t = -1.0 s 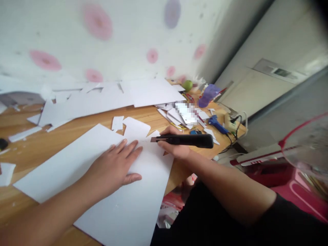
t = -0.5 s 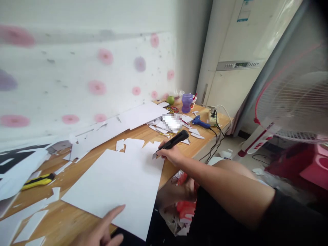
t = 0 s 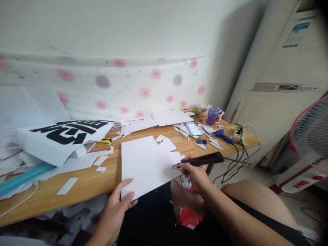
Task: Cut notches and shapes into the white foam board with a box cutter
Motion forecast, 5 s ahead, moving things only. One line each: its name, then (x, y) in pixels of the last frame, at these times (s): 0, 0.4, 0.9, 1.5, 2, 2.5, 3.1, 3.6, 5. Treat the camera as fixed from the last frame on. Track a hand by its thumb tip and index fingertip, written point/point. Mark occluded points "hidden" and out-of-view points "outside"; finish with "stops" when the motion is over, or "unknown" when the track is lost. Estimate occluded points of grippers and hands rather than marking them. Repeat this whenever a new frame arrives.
black box cutter: (200, 161) (212, 174) (214, 160) (182, 151) (174, 148) (172, 148) (171, 151) (173, 153) (181, 148)
notched white foam board: (146, 163) (148, 149) (152, 144) (151, 143) stops
left hand: (135, 188)/(131, 180) (127, 149)/(126, 150) (147, 153)/(146, 145) (154, 160)/(156, 153) (152, 158)/(156, 154) (151, 159)/(157, 155) (152, 156)/(156, 153) stops
right hand: (181, 164)/(183, 163) (187, 174)/(189, 174) (188, 160)/(190, 156) (167, 151)/(168, 147) (163, 151)/(162, 147) (162, 152)/(160, 147) (162, 153)/(160, 147) (164, 154)/(161, 149) (170, 151)/(169, 146)

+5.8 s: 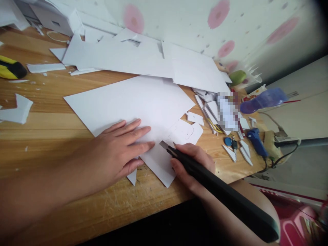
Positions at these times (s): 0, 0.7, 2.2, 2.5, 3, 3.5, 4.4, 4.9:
black box cutter: (215, 186) (227, 208) (215, 183) (193, 164) (194, 168) (186, 188) (189, 201) (193, 213)
notched white foam board: (138, 116) (140, 116) (138, 130) (138, 127) (140, 127) (138, 127) (139, 128) (141, 128)
left hand: (142, 156)/(152, 146) (144, 155)/(152, 144) (147, 216)/(151, 189) (150, 205)/(157, 184) (147, 196)/(152, 182) (144, 206)/(154, 186) (140, 211)/(153, 186) (134, 214)/(149, 187)
right hand: (174, 159)/(175, 151) (179, 174)/(179, 166) (163, 158)/(169, 148) (149, 147)/(152, 138) (148, 148)/(150, 138) (147, 155)/(145, 148) (152, 163)/(149, 158) (155, 169)/(152, 166)

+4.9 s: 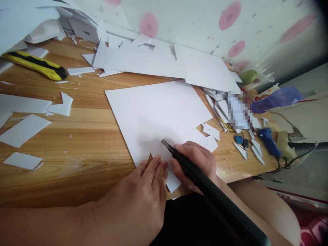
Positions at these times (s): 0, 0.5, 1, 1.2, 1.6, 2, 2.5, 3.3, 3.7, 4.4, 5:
black box cutter: (211, 193) (216, 197) (222, 211) (223, 217) (228, 227) (234, 233) (267, 205) (277, 215) (278, 245) outside outside
notched white foam board: (157, 123) (159, 123) (160, 123) (161, 123) (161, 123) (161, 123) (164, 126) (161, 123) (163, 127) stops
left hand: (154, 196)/(166, 175) (158, 196)/(166, 175) (158, 192)/(168, 172) (160, 193)/(167, 173) (162, 191)/(168, 172) (159, 194)/(165, 175) (169, 189)/(166, 178) (159, 176)/(164, 153) (160, 173)/(164, 156) (157, 177)/(162, 164) (157, 178)/(159, 166)
right hand: (173, 158)/(172, 154) (177, 163)/(176, 157) (182, 173)/(181, 166) (184, 177)/(183, 170) (187, 184)/(187, 179) (191, 191)/(192, 186) (213, 175)/(219, 158) (217, 173)/(221, 160) (223, 193)/(227, 181) (245, 218)/(248, 204) outside/(226, 229)

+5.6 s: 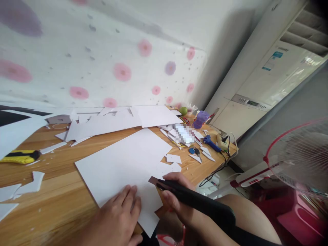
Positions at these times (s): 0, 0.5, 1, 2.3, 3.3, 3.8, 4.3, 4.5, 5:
black box cutter: (194, 200) (183, 183) (168, 191) (167, 197) (180, 189) (170, 157) (167, 155) stops
left hand: (136, 229)/(142, 198) (138, 239)/(142, 203) (136, 224)/(143, 201) (139, 224)/(143, 203) (138, 217)/(142, 202) (135, 221)/(141, 203) (135, 222)/(142, 202) (136, 223)/(142, 202) (135, 220)/(142, 201)
right hand: (161, 194)/(162, 181) (152, 178)/(155, 172) (144, 187)/(143, 179) (144, 191)/(140, 184) (153, 188)/(151, 181) (156, 167)/(158, 163) (148, 165)/(155, 166) (148, 164)/(155, 166) (147, 167)/(154, 168)

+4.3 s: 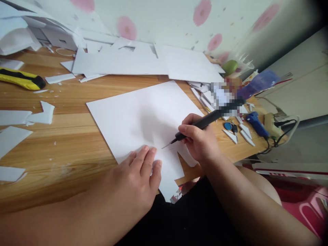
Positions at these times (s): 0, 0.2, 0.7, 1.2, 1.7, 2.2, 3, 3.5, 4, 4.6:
black box cutter: (206, 122) (203, 120) (203, 120) (204, 121) (205, 120) (205, 116) (200, 122) (198, 122) stops
right hand: (174, 127)/(183, 131) (173, 127)/(181, 131) (171, 129)/(178, 133) (171, 131)/(179, 134) (169, 132)/(178, 136) (182, 116)/(190, 127) (170, 129)/(179, 134) (171, 127)/(180, 132) (171, 124)/(178, 129) (169, 127)/(178, 132)

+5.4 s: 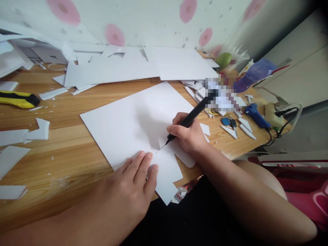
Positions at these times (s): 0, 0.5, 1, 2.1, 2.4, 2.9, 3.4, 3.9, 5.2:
black box cutter: (191, 118) (193, 116) (195, 114) (199, 110) (202, 107) (205, 104) (207, 101) (214, 116) (202, 176)
left hand: (146, 185)/(155, 167) (147, 180)/(154, 167) (148, 184)/(155, 167) (146, 193)/(155, 169) (148, 197)/(155, 168) (147, 198)/(155, 168) (148, 191)/(153, 167) (149, 184)/(156, 167) (155, 182)/(158, 166)
right hand: (165, 128)/(174, 131) (164, 128)/(176, 131) (169, 125)/(179, 128) (175, 119)/(183, 123) (176, 118)/(185, 121) (181, 114)/(189, 116) (185, 110)/(191, 111) (185, 115)/(191, 120) (160, 154)/(163, 152)

